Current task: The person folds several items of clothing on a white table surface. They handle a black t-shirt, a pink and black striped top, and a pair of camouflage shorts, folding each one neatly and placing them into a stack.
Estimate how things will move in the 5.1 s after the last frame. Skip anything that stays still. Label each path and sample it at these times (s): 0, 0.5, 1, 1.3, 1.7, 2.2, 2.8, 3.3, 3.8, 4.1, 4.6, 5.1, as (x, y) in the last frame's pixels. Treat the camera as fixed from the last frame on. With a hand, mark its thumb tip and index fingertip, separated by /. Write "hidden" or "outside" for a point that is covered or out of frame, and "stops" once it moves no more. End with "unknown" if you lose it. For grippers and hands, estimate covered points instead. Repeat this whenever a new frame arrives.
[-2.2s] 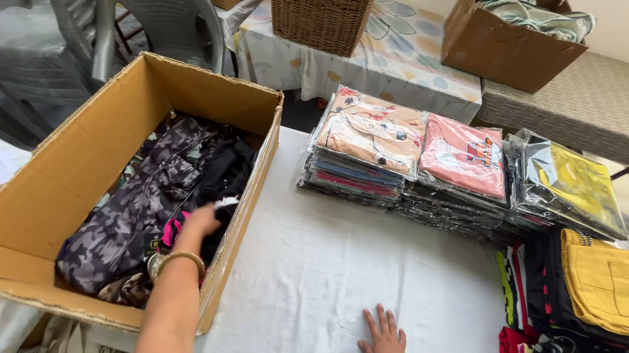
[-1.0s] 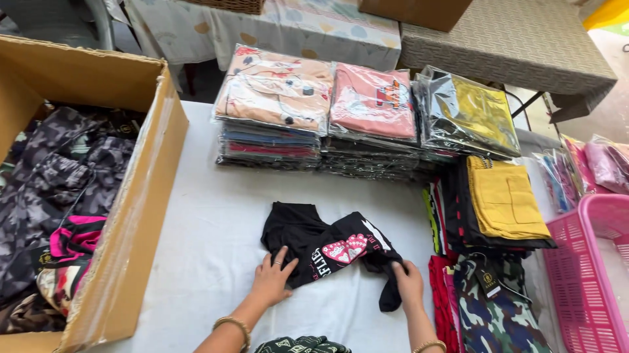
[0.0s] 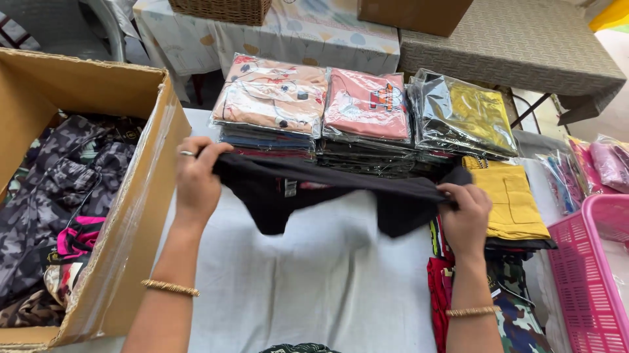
black t-shirt with butterfly print: (329, 190) (317, 250) (316, 256) (318, 233) (339, 177) (317, 242) (313, 233) (317, 239) (311, 243) (306, 246) (310, 246) (315, 250)
left hand: (210, 166)/(227, 147) (211, 278)/(225, 278) (246, 269)/(240, 252) (222, 197)/(218, 188) (182, 163)/(184, 151) (195, 298)/(206, 291) (222, 238)/(219, 229) (223, 265)/(215, 267) (206, 281)/(192, 270) (285, 310)/(293, 283) (282, 273)/(282, 248) (237, 196)/(236, 189)
right hand: (443, 202)/(440, 188) (392, 304)/(384, 296) (395, 296)/(393, 284) (434, 230)/(432, 224) (501, 216)/(498, 204) (435, 308)/(426, 300) (412, 261)/(415, 251) (406, 281)/(417, 283) (414, 291)/(420, 280) (306, 306)/(307, 278) (334, 280)/(339, 255) (402, 222)/(410, 210)

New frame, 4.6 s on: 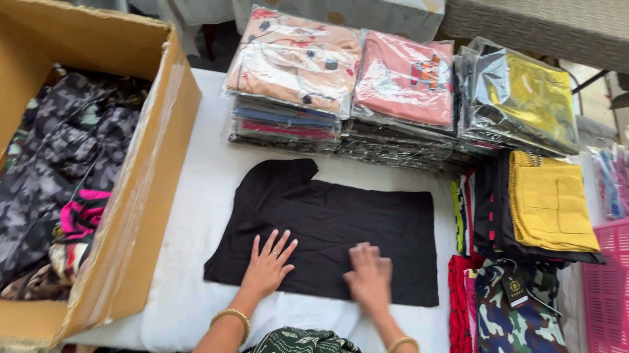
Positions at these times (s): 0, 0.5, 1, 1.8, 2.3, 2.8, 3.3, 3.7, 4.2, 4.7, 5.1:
black t-shirt with butterfly print: (324, 239) (328, 243) (329, 243) (329, 255) (317, 255) (329, 258) (323, 253) (305, 249) (309, 248) (291, 247) (294, 249)
left hand: (293, 267)/(294, 241) (246, 180)/(245, 171) (259, 181)/(256, 171) (239, 194)/(229, 180) (257, 213)/(254, 196) (253, 201)/(240, 186) (260, 274)/(249, 250) (272, 283)/(264, 258) (363, 321)/(380, 301) (381, 312)/(397, 309) (381, 302)/(369, 292)
right hand: (347, 275)/(355, 250) (424, 216)/(435, 203) (425, 215)/(428, 208) (376, 244)/(381, 226) (348, 247)/(355, 225) (416, 244)/(428, 228) (422, 251)/(432, 255) (379, 240)/(386, 238) (386, 259)/(393, 238) (395, 228)/(400, 221) (386, 221)/(396, 211)

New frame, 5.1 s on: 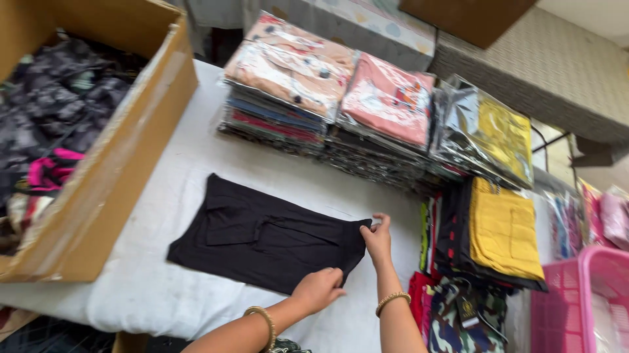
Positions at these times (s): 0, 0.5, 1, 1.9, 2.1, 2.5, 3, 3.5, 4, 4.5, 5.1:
black t-shirt with butterfly print: (270, 239) (237, 241) (238, 240) (326, 191) (313, 227) (308, 231) (311, 231) (313, 227) (315, 226) (311, 234) (364, 262)
left hand: (346, 298)/(336, 288) (199, 258)/(198, 250) (187, 254)/(179, 250) (274, 189)/(283, 179) (258, 257)/(269, 249) (243, 245)/(249, 236) (261, 251)/(259, 239) (289, 235)/(290, 214) (312, 212)/(315, 188) (281, 214)/(270, 196) (334, 252)/(339, 221)
right hand: (362, 226)/(372, 219) (240, 192)/(235, 186) (223, 187)/(223, 177) (375, 223)/(375, 212) (355, 280)/(347, 270) (365, 275)/(362, 263) (345, 276)/(342, 281) (350, 243)/(356, 233) (328, 217)/(341, 199) (343, 239)/(357, 231) (389, 267)/(389, 247)

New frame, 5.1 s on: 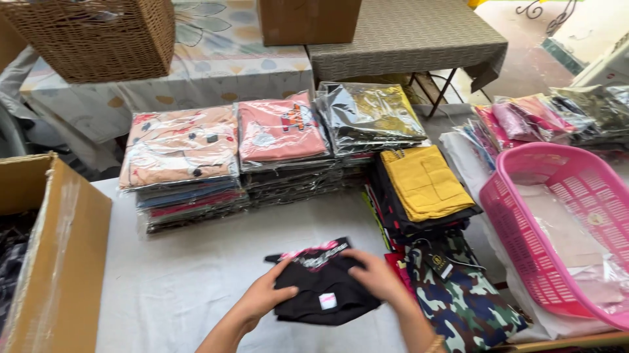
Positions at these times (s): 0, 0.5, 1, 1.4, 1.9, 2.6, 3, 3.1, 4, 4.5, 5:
black t-shirt with butterfly print: (322, 284) (420, 184) (418, 192) (421, 187) (427, 187) (429, 175) stops
pink and black striped top: hidden hidden hidden hidden hidden outside outside outside (280, 277) (244, 290) (271, 270)
left hand: (293, 291)/(288, 258) (407, 212)/(391, 176) (403, 228)/(386, 190) (403, 237)/(391, 195) (206, 296)/(192, 274) outside (8, 341)/(12, 328) outside (199, 314)/(203, 315) (249, 285)/(261, 271) (235, 257)/(232, 259)
right hand: (353, 272)/(344, 254) (455, 186)/(452, 166) (450, 196)/(445, 179) (385, 166)/(394, 150) (400, 190)/(405, 171) outside/(227, 347) (217, 349)/(217, 340) (214, 346)/(214, 338) (329, 273)/(328, 283) (266, 289)/(269, 276) (324, 230)/(314, 212)

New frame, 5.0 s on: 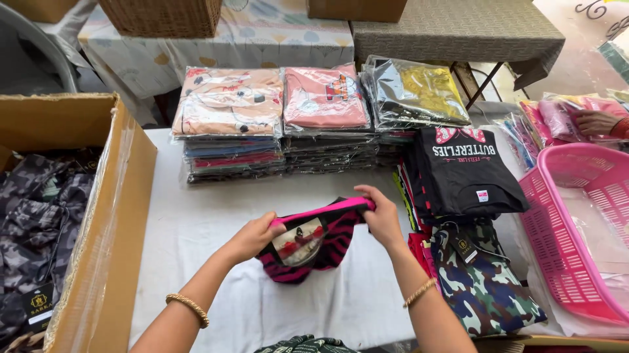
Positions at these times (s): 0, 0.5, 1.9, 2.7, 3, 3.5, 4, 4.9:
pink and black striped top: (309, 240) (306, 214) (239, 254) (301, 266) (288, 182) (289, 252) (287, 254) (294, 264)
left hand: (279, 223)/(275, 225) (241, 245)/(245, 238) (224, 318)/(196, 313) (197, 224)/(207, 214) (183, 187)/(191, 173) (222, 326)/(229, 314) (216, 326)/(218, 309) (234, 206)/(230, 206)
right hand: (365, 209)/(357, 191) (390, 238)/(378, 228) (318, 251)/(325, 238) (376, 211)/(370, 204) (395, 189)/(390, 179) (367, 285)/(361, 278) (363, 281)/(358, 278) (338, 208)/(344, 208)

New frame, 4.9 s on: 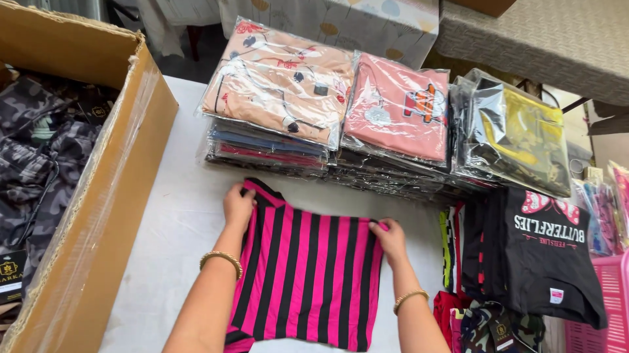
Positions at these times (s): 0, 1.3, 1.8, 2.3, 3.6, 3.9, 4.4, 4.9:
pink and black striped top: (305, 275) (299, 254) (296, 260) (304, 242) (299, 273) stops
left hand: (254, 190)/(249, 187) (217, 314)/(214, 284) (214, 323)/(210, 296) (219, 252)/(226, 244) (215, 295)/(203, 281) (222, 286)/(224, 267) (278, 326)/(283, 296) (247, 286)/(243, 263)
right hand: (370, 224)/(376, 224) (378, 315)/(391, 294) (358, 335)/(358, 322) (372, 274)/(372, 269) (372, 310)/(384, 300) (360, 306)/(361, 300) (305, 323)/(310, 293) (368, 288)/(386, 275)

